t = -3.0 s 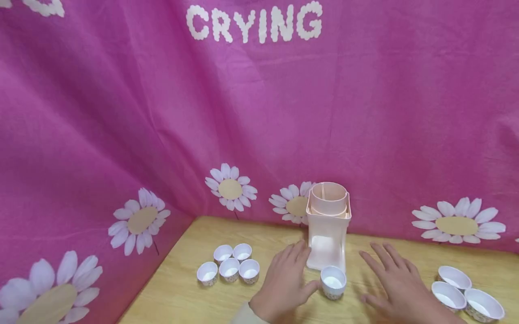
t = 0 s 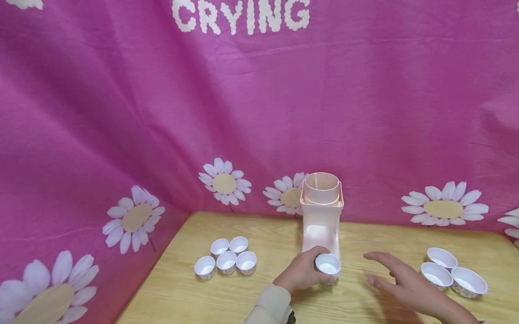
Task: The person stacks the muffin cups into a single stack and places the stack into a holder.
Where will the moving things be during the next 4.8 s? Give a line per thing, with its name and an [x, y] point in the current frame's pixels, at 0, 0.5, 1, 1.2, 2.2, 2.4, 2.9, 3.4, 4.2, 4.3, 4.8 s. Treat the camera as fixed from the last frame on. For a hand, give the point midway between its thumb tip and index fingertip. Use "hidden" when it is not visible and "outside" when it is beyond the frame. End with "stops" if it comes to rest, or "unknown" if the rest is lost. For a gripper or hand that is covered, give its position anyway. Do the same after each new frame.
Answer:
white patterned muffin cup: [436, 276] [436, 276] [436, 276] [436, 276] [436, 276] [436, 276] [436, 276] [436, 276] [423, 271] [422, 270] [417, 266]
right hand: [364, 261] [372, 262] [397, 258] [405, 259] [427, 268] [424, 268] [425, 270] [422, 267] [417, 267] [416, 265] [411, 260]

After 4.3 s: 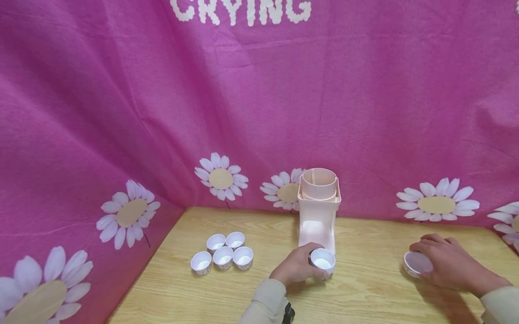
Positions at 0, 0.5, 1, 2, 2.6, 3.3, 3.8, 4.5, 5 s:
white patterned muffin cup: [418, 265] [412, 260] [402, 256] [379, 253] [366, 250] [348, 245] [335, 243] [324, 251] [323, 253]
right hand: [410, 260] [405, 255] [393, 250] [372, 247] [359, 244] [343, 240] [331, 239] [322, 246] [321, 248]

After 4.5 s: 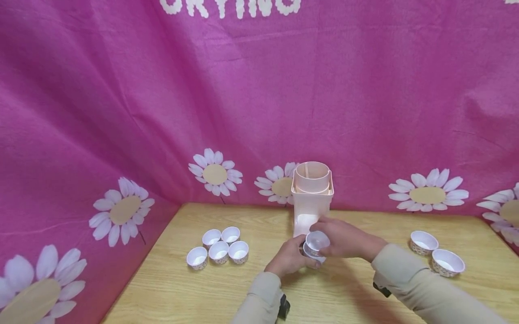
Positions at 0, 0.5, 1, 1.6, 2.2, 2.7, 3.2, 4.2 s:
right hand: [315, 239] [315, 241] [319, 242] [362, 238] [393, 234] [409, 230] [440, 239] [433, 247]

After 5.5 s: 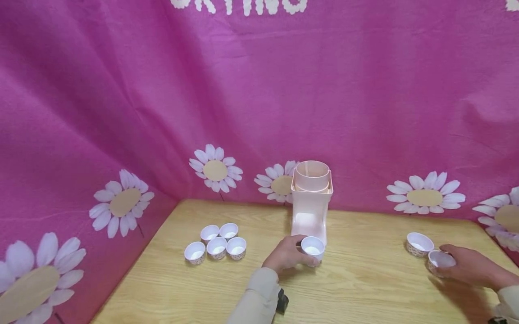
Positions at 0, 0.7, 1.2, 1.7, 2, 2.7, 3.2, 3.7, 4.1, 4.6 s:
white patterned muffin cup: [441, 263] [440, 263] [438, 264] [436, 253] [438, 252] [420, 243] [403, 242] [389, 241] [371, 240] [355, 238]
right hand: [432, 254] [431, 252] [430, 257] [428, 244] [431, 242] [410, 235] [395, 237] [381, 236] [364, 234] [349, 231]

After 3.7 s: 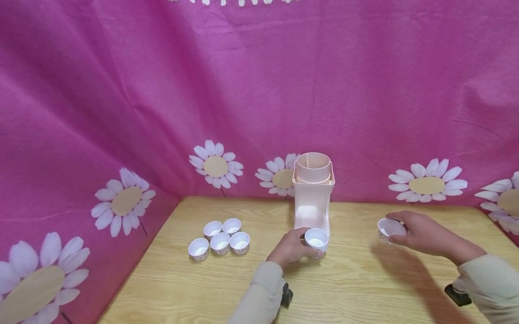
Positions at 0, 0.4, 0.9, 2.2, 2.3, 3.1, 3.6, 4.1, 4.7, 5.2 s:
white patterned muffin cup: [392, 230] [374, 230] [358, 228] [320, 225] [320, 228] [317, 236] [316, 235] [316, 239] [312, 235] [312, 236]
right hand: [383, 226] [366, 225] [352, 223] [317, 220] [316, 222] [314, 230] [312, 229] [321, 225] [393, 200] [405, 214]

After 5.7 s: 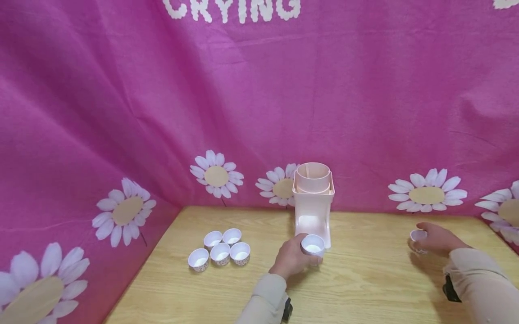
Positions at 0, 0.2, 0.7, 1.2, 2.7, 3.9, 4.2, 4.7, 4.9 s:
white patterned muffin cup: [419, 241] [418, 240] [417, 238] [375, 249] [341, 235] [315, 235] [314, 235] [312, 239] [312, 239]

